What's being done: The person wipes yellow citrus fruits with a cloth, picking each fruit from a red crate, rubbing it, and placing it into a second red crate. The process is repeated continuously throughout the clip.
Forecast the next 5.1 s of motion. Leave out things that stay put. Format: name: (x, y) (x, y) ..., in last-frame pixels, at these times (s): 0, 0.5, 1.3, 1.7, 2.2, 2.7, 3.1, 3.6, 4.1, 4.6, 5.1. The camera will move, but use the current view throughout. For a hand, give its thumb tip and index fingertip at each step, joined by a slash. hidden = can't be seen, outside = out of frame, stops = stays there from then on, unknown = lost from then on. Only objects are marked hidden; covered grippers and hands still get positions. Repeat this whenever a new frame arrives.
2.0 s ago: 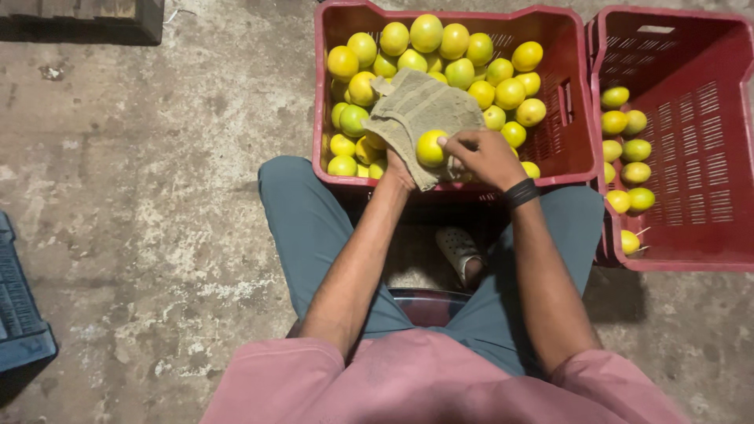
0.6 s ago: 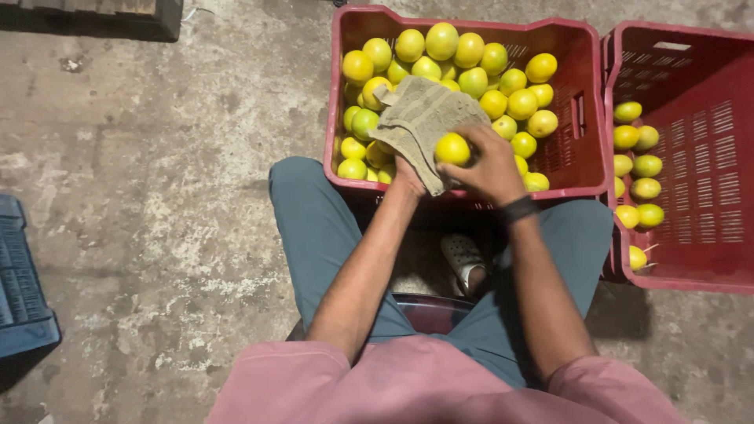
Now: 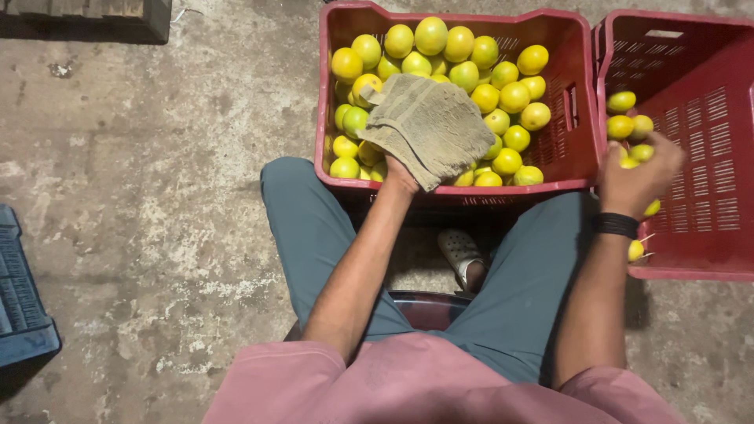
beige cloth: (429, 126) (423, 122) (421, 115) (418, 118) (421, 120) (412, 117) (424, 120) (416, 119) (421, 118) (407, 116) (415, 119)
yellow citrus fruit: (631, 161) (636, 131) stops
yellow-green citrus fruit: (488, 181) (463, 166) (428, 138) (437, 142) (432, 157) (432, 127) (431, 156) (443, 125) (431, 156) (436, 119) (435, 153)
right hand: (611, 148)/(637, 138) (453, 175)/(461, 154) (427, 158)/(437, 118) (443, 139)/(455, 113) (438, 161)/(437, 144) (432, 154)/(444, 114) (426, 163)/(444, 152) (432, 145)/(452, 110) (426, 168)/(431, 131) (431, 145)/(435, 100) (435, 178)/(442, 130)

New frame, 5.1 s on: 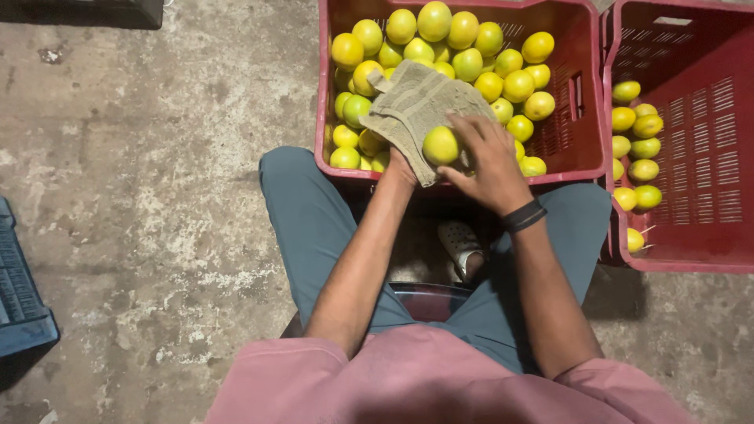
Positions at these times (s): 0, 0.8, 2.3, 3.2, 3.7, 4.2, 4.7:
beige cloth: (419, 110) (423, 108) (426, 109) (424, 112) (421, 114) (427, 121) (432, 121)
yellow-green citrus fruit: (441, 146) (439, 139) (443, 146) (441, 152) (451, 122) (497, 131) (552, 127)
right hand: (441, 172)/(449, 122) (435, 153)/(454, 122) (443, 142)/(446, 124) (438, 164)/(448, 134) (440, 145)/(464, 108) (482, 149)/(507, 111) (593, 131)/(622, 109)

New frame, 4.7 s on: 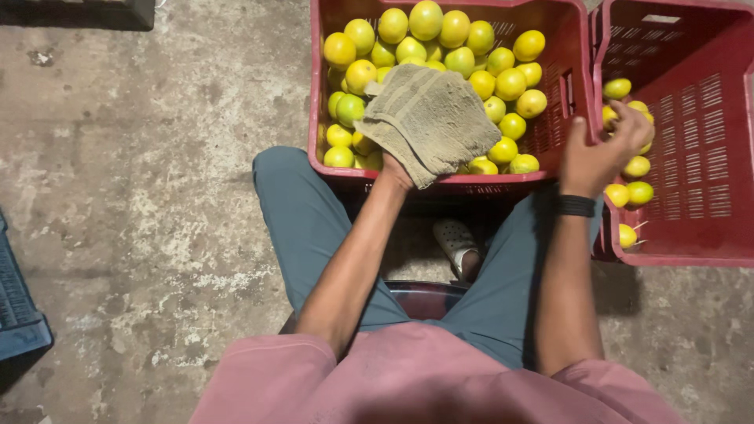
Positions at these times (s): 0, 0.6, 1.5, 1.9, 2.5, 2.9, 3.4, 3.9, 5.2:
beige cloth: (426, 120) (367, 102) (420, 114) (412, 119) (410, 120) (418, 117) (416, 120) stops
yellow-green citrus fruit: (542, 126) (608, 122) stops
green citrus fruit: hidden (441, 141) (431, 139) (436, 132) (435, 136) (435, 139) (437, 135) (437, 135) (441, 125)
left hand: (394, 115)/(433, 109) (347, 118)/(375, 102) (399, 120)/(438, 117) (394, 122)/(425, 110) (395, 121)/(427, 110) (401, 122)/(437, 121) (401, 120)/(432, 115) (405, 118)/(437, 110) (396, 120)/(432, 114)
right hand: (586, 129)/(615, 107) (439, 157)/(442, 126) (434, 149)/(447, 130) (438, 155)/(439, 117) (442, 164)/(440, 125) (448, 126)/(451, 138) (439, 131)/(451, 121) (438, 158)/(450, 116) (457, 139)/(457, 111)

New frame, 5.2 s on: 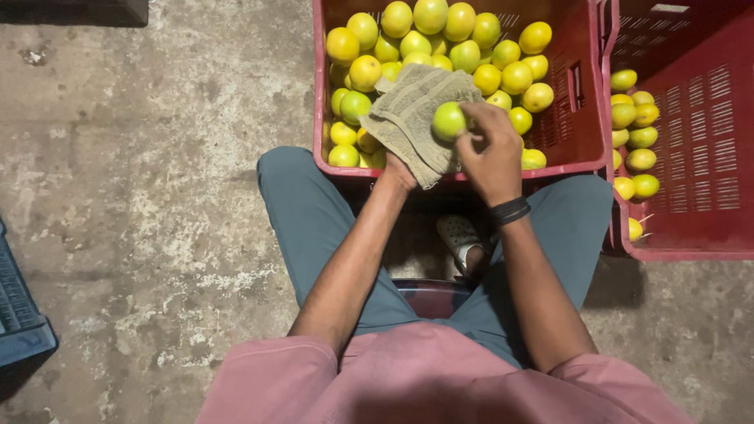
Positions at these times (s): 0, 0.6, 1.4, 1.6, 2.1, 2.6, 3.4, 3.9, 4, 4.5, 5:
beige cloth: (417, 115) (427, 114) (414, 124) (422, 115) (417, 123) (426, 118) (421, 126) (427, 122) (429, 119) (440, 130) (439, 128)
green citrus fruit: (450, 120) (435, 149) (443, 117) (423, 146) (439, 127) (433, 151) (442, 134) (430, 149) (434, 150) (609, 119) (608, 164)
left hand: (401, 113)/(438, 106) (412, 118)/(439, 117) (409, 118)/(442, 119) (398, 117)/(431, 108) (415, 117)/(448, 119) (408, 118)/(440, 114) (419, 121)/(447, 121) (409, 120)/(441, 116) (410, 121)/(443, 119) (404, 123)/(439, 118) (403, 126)/(434, 120)
right hand: (466, 134)/(467, 105) (437, 145)/(452, 145) (440, 133)/(471, 93) (419, 164)/(428, 120) (438, 144)/(453, 100) (435, 172)/(443, 127) (448, 149)/(463, 105) (442, 160)/(461, 120) (441, 166)/(452, 126) (615, 128)/(654, 101) (528, 119)/(538, 83)

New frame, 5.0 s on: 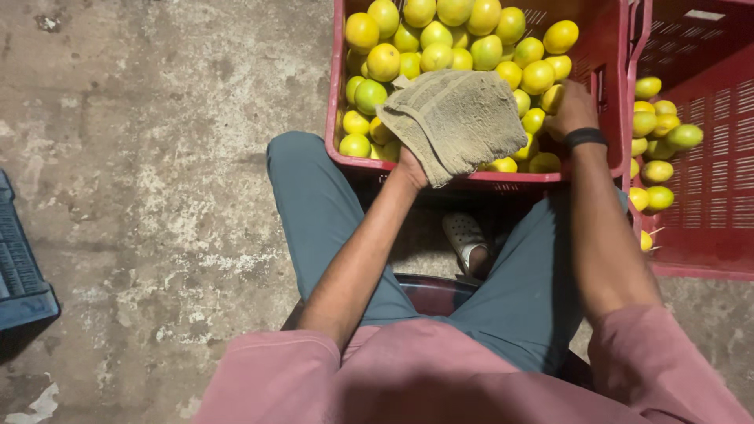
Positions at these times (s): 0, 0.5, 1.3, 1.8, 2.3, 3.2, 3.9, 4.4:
beige cloth: (455, 121) (457, 120) (447, 110) (437, 114) (434, 114) (436, 113) (438, 115) (442, 116)
pale yellow citrus fruit: (554, 99) (555, 104) (448, 147) (456, 131) (466, 126) (464, 132) (473, 132) (462, 152)
right hand: (546, 118)/(560, 82) (547, 109)/(566, 90) (457, 150)/(462, 127) (444, 151)/(467, 108) (469, 111)/(483, 98) (457, 147)/(478, 107) (480, 113)/(490, 101) (466, 150)/(468, 126)

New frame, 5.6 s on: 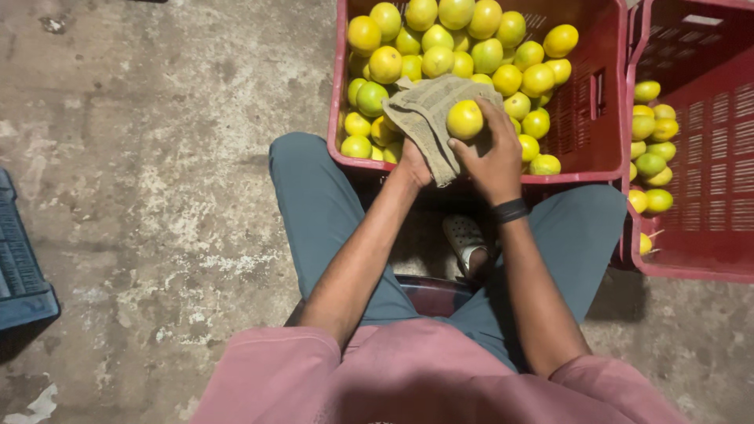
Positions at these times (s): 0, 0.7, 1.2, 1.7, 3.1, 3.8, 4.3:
beige cloth: (434, 118) (434, 117) (438, 116) (438, 117) (437, 117) (448, 121) (454, 124)
pale yellow citrus fruit: (464, 119) (467, 127) (455, 138) (466, 132) (470, 136) (491, 127) (650, 163)
right hand: (456, 142)/(481, 106) (454, 142)/(488, 104) (461, 140)/(466, 114) (449, 150)/(473, 117) (459, 157)/(482, 119) (515, 114)/(512, 111) (643, 126)/(626, 115)

